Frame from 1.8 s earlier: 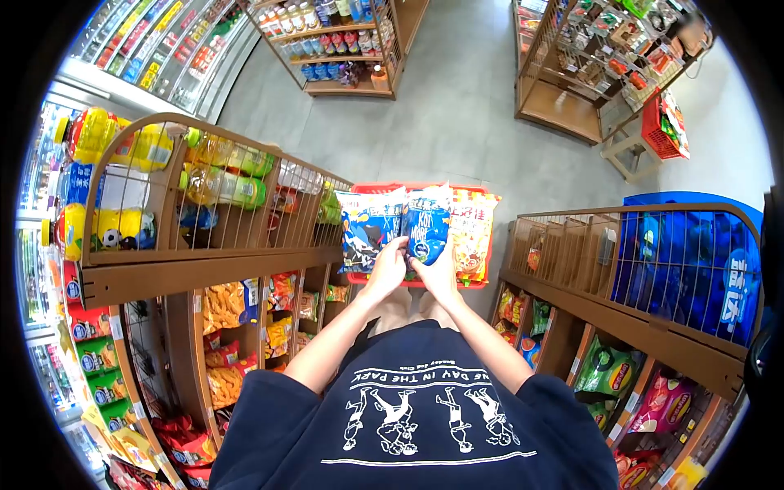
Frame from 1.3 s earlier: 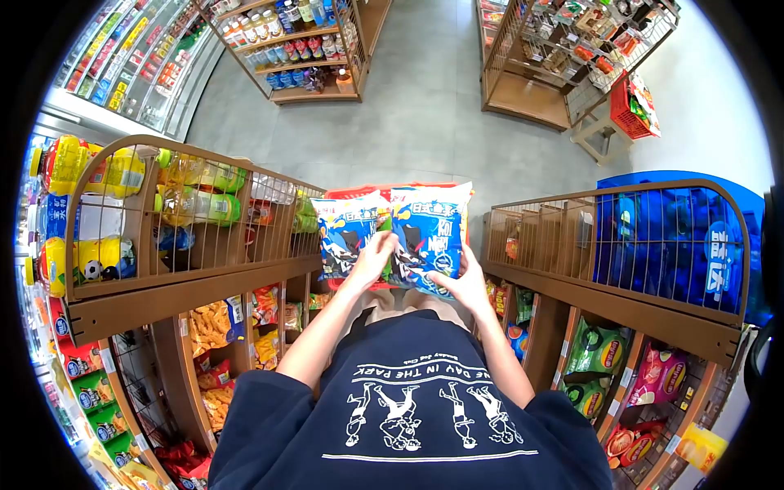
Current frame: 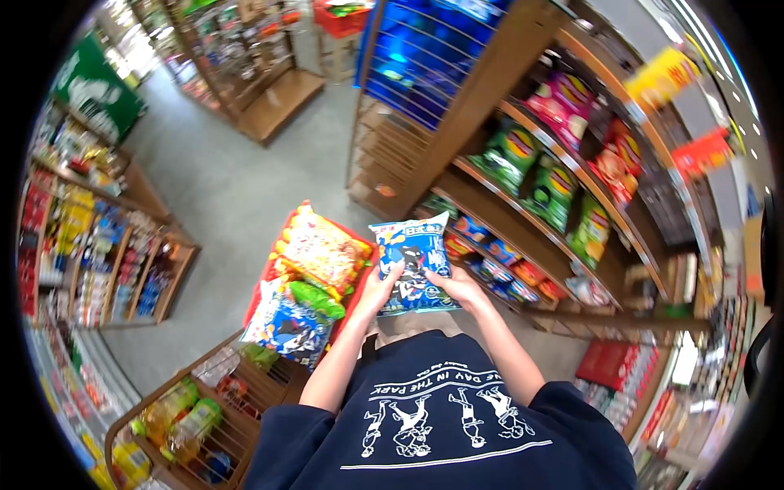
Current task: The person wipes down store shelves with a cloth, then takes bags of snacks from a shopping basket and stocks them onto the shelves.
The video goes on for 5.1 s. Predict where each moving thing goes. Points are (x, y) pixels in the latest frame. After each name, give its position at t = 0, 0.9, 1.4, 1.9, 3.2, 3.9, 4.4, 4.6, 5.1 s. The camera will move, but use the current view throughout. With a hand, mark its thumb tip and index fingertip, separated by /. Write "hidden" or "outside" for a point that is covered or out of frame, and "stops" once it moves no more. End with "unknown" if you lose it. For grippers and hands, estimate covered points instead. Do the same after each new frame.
blue and white snack bag: (413, 265) (539, 332) (554, 341) (573, 318) (549, 298) (571, 258) (571, 253) (567, 250) (572, 254)
left hand: (401, 265)/(399, 264) (523, 346)/(514, 332) (542, 359)/(533, 342) (559, 334)/(554, 318) (538, 292)/(551, 280) (560, 261)/(559, 250) (566, 254)/(562, 244) (568, 252)/(558, 242) (570, 253)/(565, 236)
right hand: (425, 272)/(425, 270) (536, 358)/(544, 337) (547, 365)/(555, 345) (566, 341)/(578, 327) (554, 291)/(565, 294) (567, 269)/(581, 263) (573, 259)/(584, 257) (573, 256)/(583, 254) (567, 267)/(582, 268)

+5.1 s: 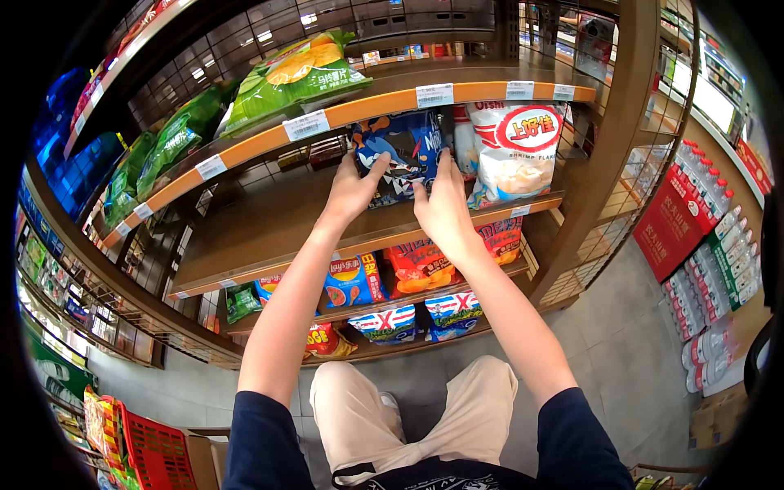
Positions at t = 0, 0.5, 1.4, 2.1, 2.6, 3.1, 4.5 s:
left hand: (386, 157)/(364, 155) (380, 183)/(357, 162) (399, 185)/(405, 186) (367, 142)/(355, 149) (504, 209)/(457, 235) unknown
right hand: (420, 183)/(449, 150) (423, 187)/(436, 167) (434, 186)/(440, 193) (603, 181)/(607, 206) (745, 241)/(724, 286) (87, 138)/(112, 202) unknown

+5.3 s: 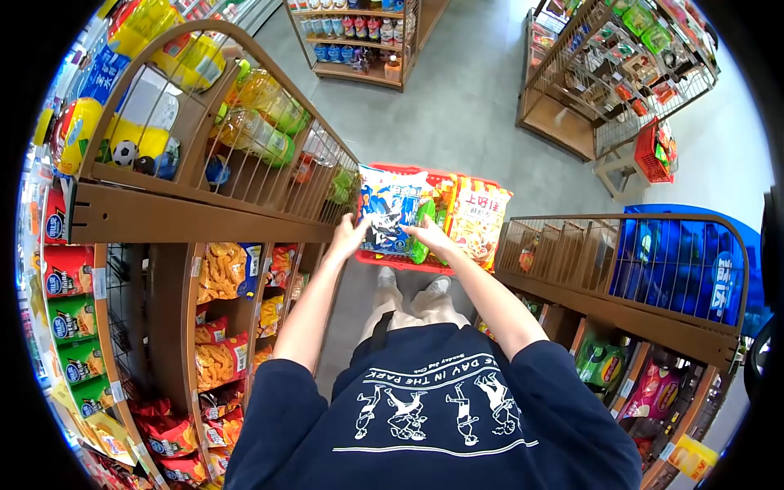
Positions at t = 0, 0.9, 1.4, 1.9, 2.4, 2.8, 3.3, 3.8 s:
blue and white snack bag: (391, 211) (395, 204) (412, 204) (461, 259) (459, 391) (445, 459) outside (421, 488)
left hand: (369, 215)/(351, 215) (368, 206)/(383, 214) (385, 191)/(398, 198) (439, 243)/(444, 250) (444, 378)/(450, 375) (445, 444)/(452, 430) (417, 486)/(440, 471) (422, 486)/(440, 474)
right hand: (401, 228)/(416, 219) (412, 213)/(423, 211) (424, 212)/(431, 210) (466, 280)/(470, 276) (452, 419)/(459, 405) (428, 481)/(442, 468) outside outside

